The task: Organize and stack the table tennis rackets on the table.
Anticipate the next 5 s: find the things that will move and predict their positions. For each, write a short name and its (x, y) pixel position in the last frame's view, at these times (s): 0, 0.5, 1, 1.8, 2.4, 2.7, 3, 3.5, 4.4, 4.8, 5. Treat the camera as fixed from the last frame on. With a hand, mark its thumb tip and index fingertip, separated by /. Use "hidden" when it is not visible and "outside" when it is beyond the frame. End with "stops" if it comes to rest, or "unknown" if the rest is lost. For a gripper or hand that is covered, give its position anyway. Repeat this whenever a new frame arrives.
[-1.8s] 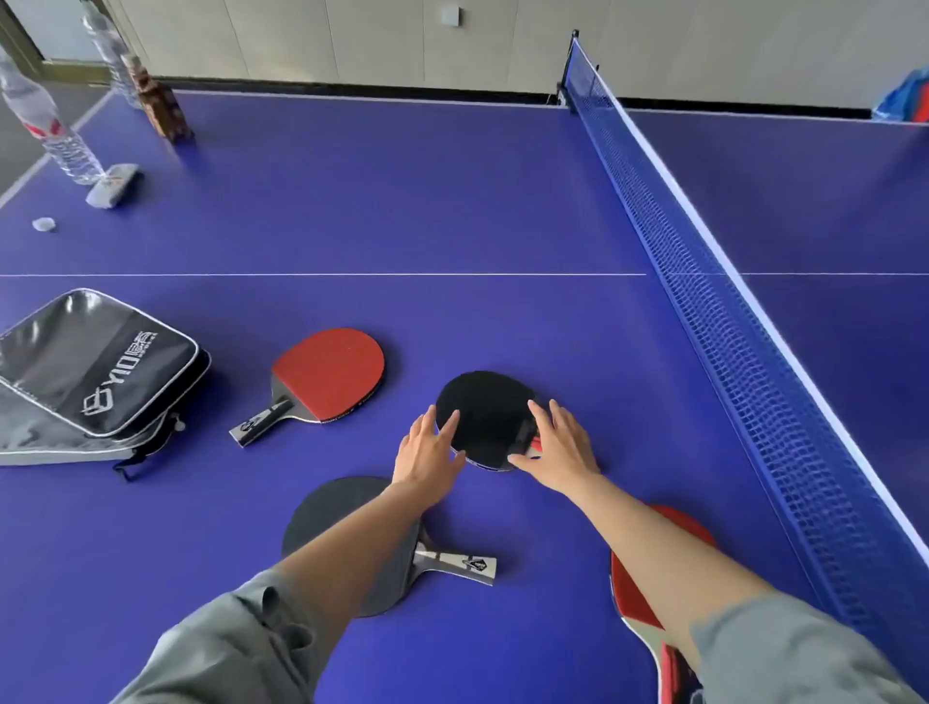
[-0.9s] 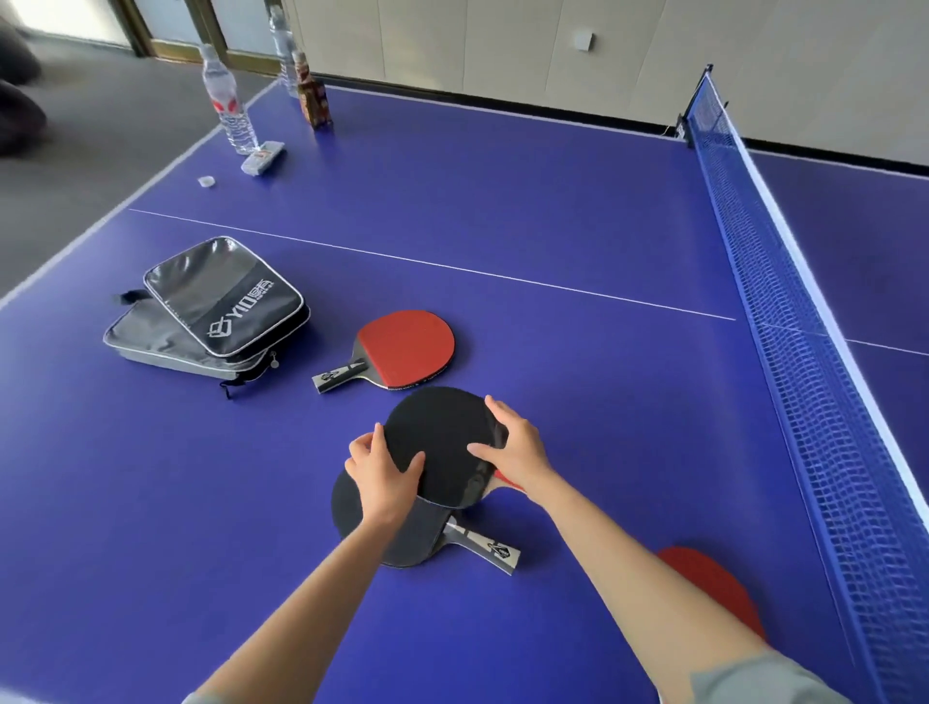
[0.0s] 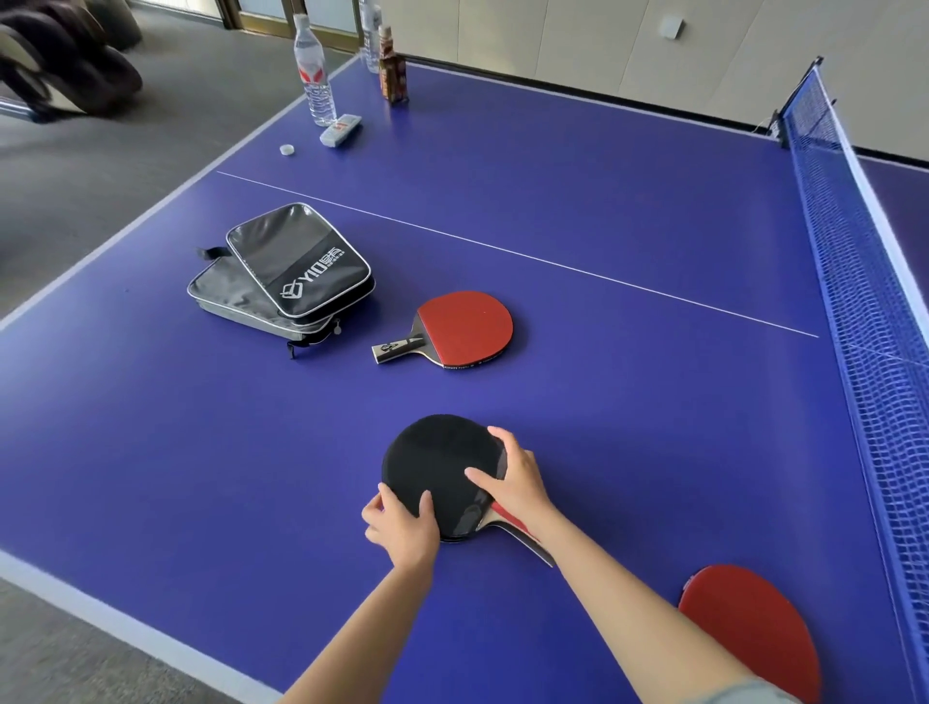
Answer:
black racket with red-striped handle: (449, 478) (542, 451) (588, 430) (589, 429) (588, 434) (587, 434) (588, 433) (582, 427) stops
black racket with gray handle: (451, 492) (539, 465) (581, 444) (581, 443) (577, 448) stops
red racket with red-striped handle: (750, 637) (750, 637) (750, 637) (750, 637) (746, 656) (746, 654) (744, 642) (678, 464) (574, 398) (582, 404) (586, 401)
red racket with gray handle: (457, 332) (457, 332) (457, 332) (457, 332) (457, 332) (457, 332) (457, 332) (457, 332) (463, 332) (485, 346) (480, 352)
left hand: (422, 493)/(387, 487) (501, 431)/(487, 404) (555, 398)/(557, 377) (554, 404)/(543, 379) (560, 438)/(547, 402) (558, 441)/(546, 401) (558, 442)/(546, 401) (553, 441)/(547, 402) (472, 381)/(454, 318) (477, 394)/(467, 350) (467, 402)/(460, 357)
right hand: (468, 469)/(489, 428) (562, 449)/(589, 434) (605, 438)/(633, 436) (609, 436)/(631, 431) (668, 616)/(779, 633) (658, 603)/(778, 615) (657, 601)/(766, 598) (608, 455)/(695, 425) (522, 405)/(591, 373) (528, 412)/(601, 377) (530, 409)/(605, 372)

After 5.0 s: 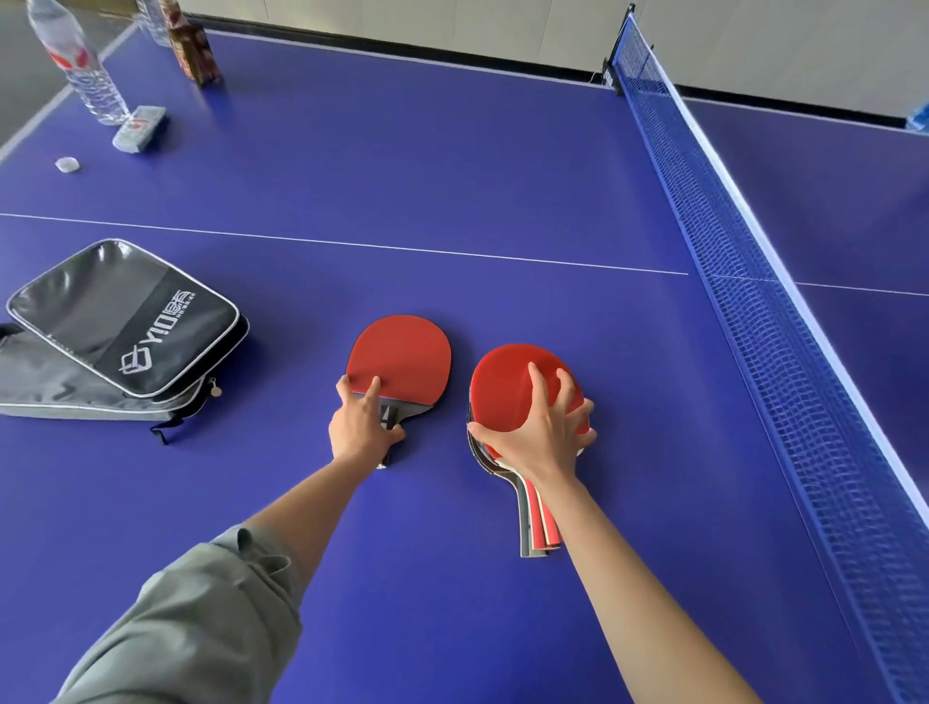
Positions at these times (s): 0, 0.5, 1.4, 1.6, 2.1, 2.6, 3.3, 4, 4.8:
red racket with red-striped handle: (527, 409) (510, 421) (401, 434) (401, 433) (398, 437) (400, 432) (396, 428) (399, 416) (400, 417)
red racket with gray handle: (398, 373) (400, 438) (399, 445) (401, 445) (397, 447) (398, 444) (394, 439) (397, 427) (401, 428)
left hand: (398, 431)/(377, 384) (412, 505)/(379, 456) (327, 432)/(344, 418) (341, 426)/(347, 415) (355, 425)/(347, 415) (358, 418)/(350, 403) (349, 422)/(340, 407) (354, 410)/(345, 387) (186, 431)/(176, 396)
right hand: (470, 428)/(534, 368) (452, 444)/(513, 377) (333, 434)/(409, 393) (342, 434)/(410, 393) (408, 442)/(449, 408) (426, 437)/(453, 407) (427, 436)/(452, 403) (429, 424)/(448, 390) (255, 418)/(272, 374)

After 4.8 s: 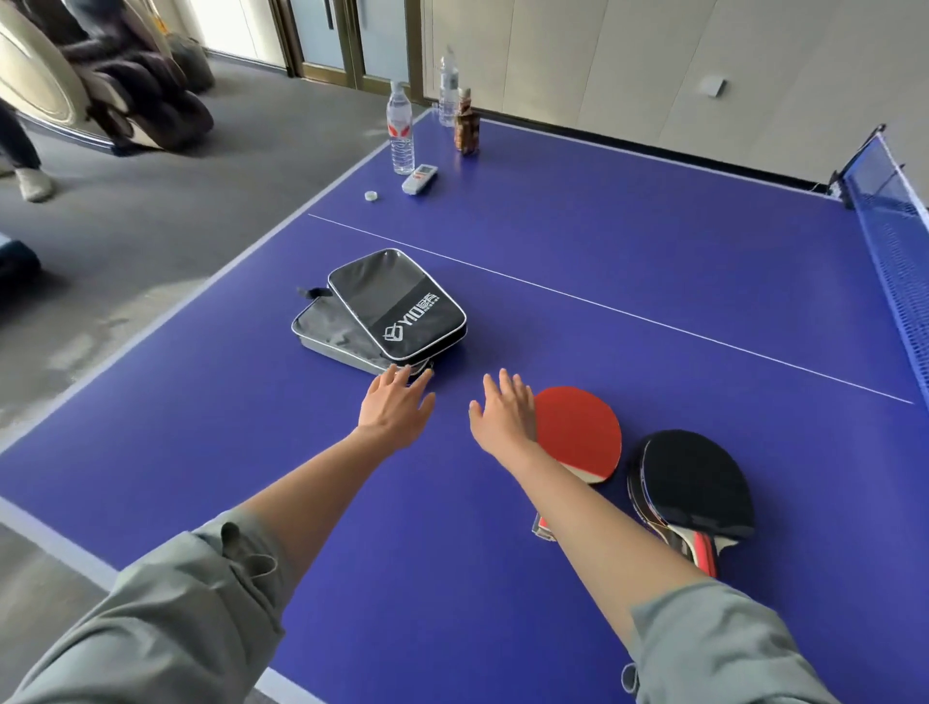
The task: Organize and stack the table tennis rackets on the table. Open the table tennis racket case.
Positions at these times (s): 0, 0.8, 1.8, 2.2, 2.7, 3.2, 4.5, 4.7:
black racket case with clear window and logo: (396, 305) (398, 305) (408, 501) (409, 527) (408, 523) (406, 525) (381, 548) (391, 548)
left hand: (431, 390)/(426, 364) (365, 283)/(369, 266) (354, 483)/(344, 449) (301, 501)/(306, 481) (286, 536)/(300, 524) (288, 512)/(279, 517) (308, 469)/(309, 467) (322, 462)/(321, 466)
right hand: (475, 398)/(492, 370) (418, 329)/(458, 320) (469, 528)/(509, 503) (479, 573)/(515, 537) (308, 516)/(313, 480) (293, 510)/(299, 508) (317, 454)/(322, 460) (332, 446)/(335, 455)

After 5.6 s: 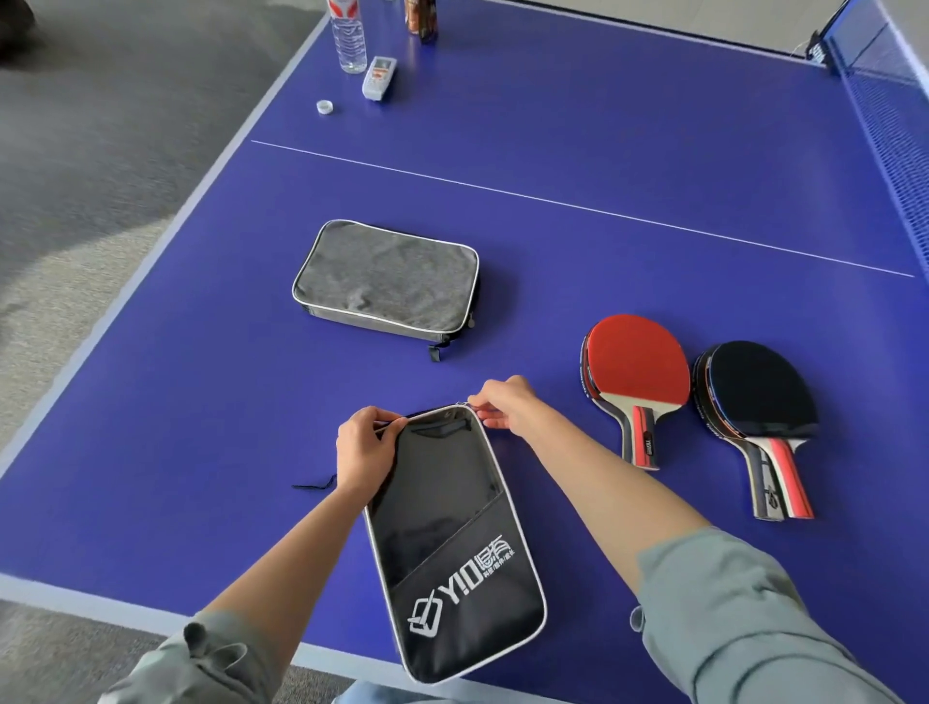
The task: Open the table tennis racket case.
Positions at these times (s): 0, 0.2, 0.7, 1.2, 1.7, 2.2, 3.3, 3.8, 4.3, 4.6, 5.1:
black racket case with clear window and logo: (453, 540) (455, 525) (447, 516) (452, 507) (461, 496) (462, 470) (467, 469) (464, 469) (463, 472) (467, 476) (455, 479)
left hand: (399, 419)/(398, 426) (426, 404)/(422, 402) (462, 389)/(459, 394) (480, 430)/(478, 395) (476, 428)/(472, 387) (527, 462)/(528, 416) (553, 453)/(544, 452) (543, 451)/(538, 452) (541, 465)/(547, 441) (491, 497)/(493, 460) (526, 488)/(481, 433)
right hand: (477, 402)/(481, 398) (483, 389)/(489, 386) (492, 400)/(485, 390) (500, 426)/(498, 424) (549, 481)/(545, 482) (564, 450)/(560, 453) (594, 507)/(589, 513) (545, 583)/(540, 597) (523, 592)/(524, 589) (569, 515)/(575, 498) (532, 487)/(525, 488)

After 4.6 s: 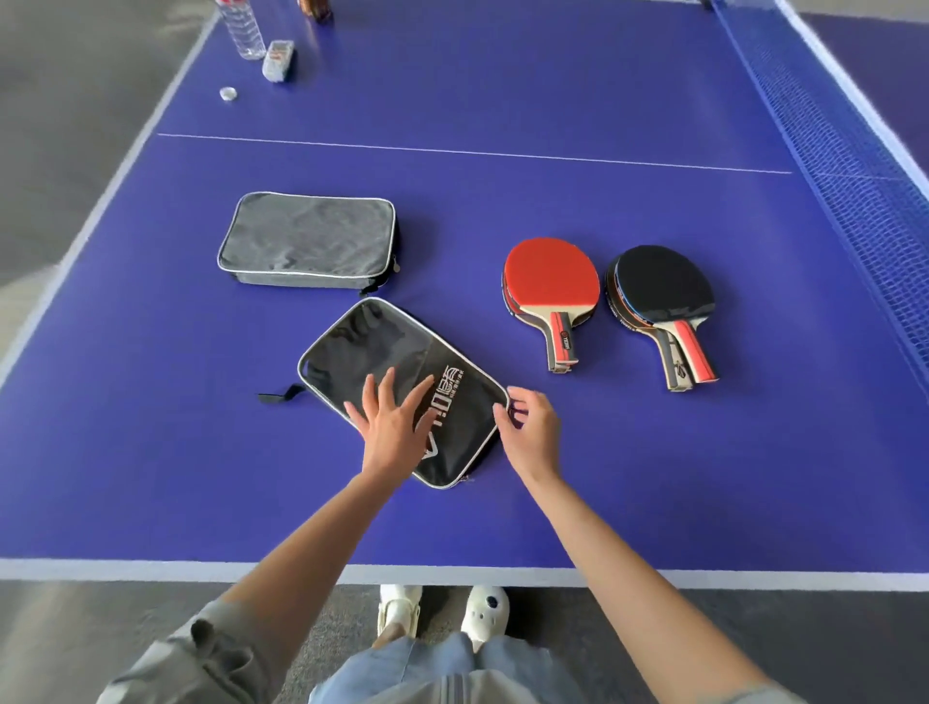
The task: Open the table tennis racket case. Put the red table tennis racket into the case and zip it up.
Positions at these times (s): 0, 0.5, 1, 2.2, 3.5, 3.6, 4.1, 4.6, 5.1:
red racket with red-striped handle: (553, 283) (553, 283) (553, 283) (553, 283) (554, 280) (555, 280) (552, 287) (492, 305) (450, 364)
red racket with gray handle: (547, 293) (547, 293) (547, 293) (547, 293) (548, 290) (550, 290) (549, 295) (490, 313) (445, 373)
black racket case with clear window and logo: (405, 392) (390, 390) (382, 398) (357, 406) (376, 404) stops
left hand: (430, 406)/(428, 375) (451, 383)/(410, 348) (424, 391)/(397, 344) (308, 416)/(295, 394) (495, 302)/(492, 284) (514, 285)/(502, 272) (522, 281)/(501, 266) (455, 306)/(438, 284) (409, 369)/(389, 347)
right hand: (499, 407)/(505, 394) (459, 384)/(454, 387) (431, 408)/(430, 380) (463, 410)/(465, 374) (562, 301)/(587, 287) (576, 287)/(601, 279) (585, 288)/(599, 276) (529, 310)/(548, 290) (484, 370)/(502, 347)

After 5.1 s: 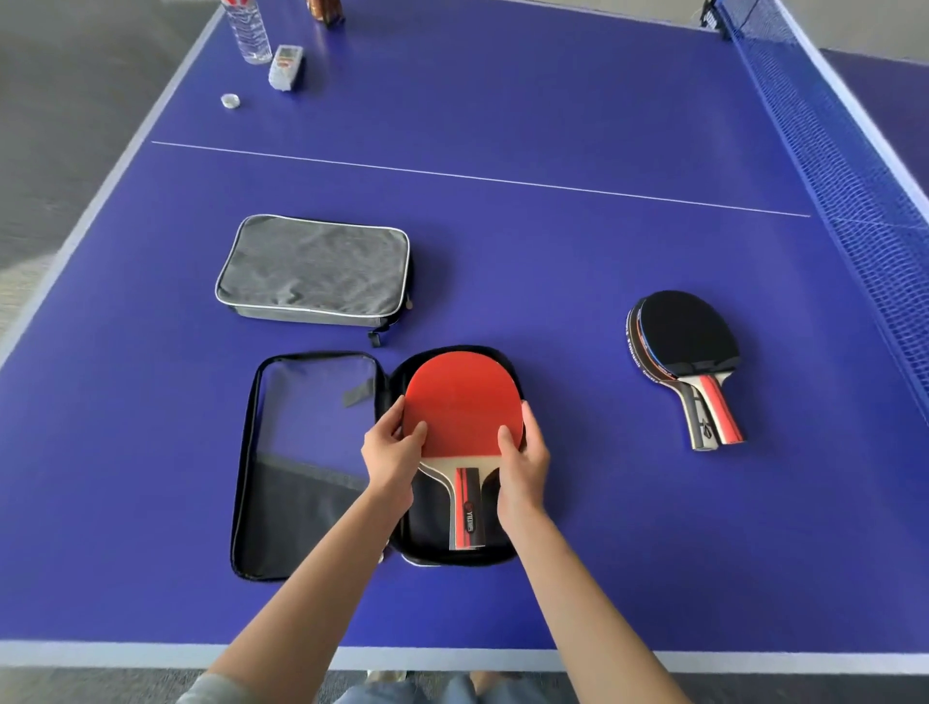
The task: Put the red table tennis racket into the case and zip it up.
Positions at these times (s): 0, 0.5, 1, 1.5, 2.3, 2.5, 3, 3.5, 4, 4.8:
black racket case with clear window and logo: (386, 462) (386, 462) (387, 460) (381, 457) (461, 455) (457, 458) (456, 458) (459, 456) (469, 450) (472, 441)
left hand: (422, 425)/(399, 397) (418, 424)/(400, 390) (292, 424)/(254, 398) (240, 375)/(271, 375) (489, 412)/(490, 369) (498, 429)/(488, 386) (388, 460)/(381, 430) (387, 557)/(398, 527) (377, 523)/(388, 519) (350, 488)/(352, 496)
right hand: (503, 429)/(522, 402) (497, 429)/(519, 397) (423, 425)/(441, 381) (425, 421)/(443, 381) (505, 405)/(505, 396) (506, 415)/(524, 390) (463, 439)/(460, 398) (467, 438)/(461, 396) (460, 456)/(440, 421) (434, 440)/(422, 404)

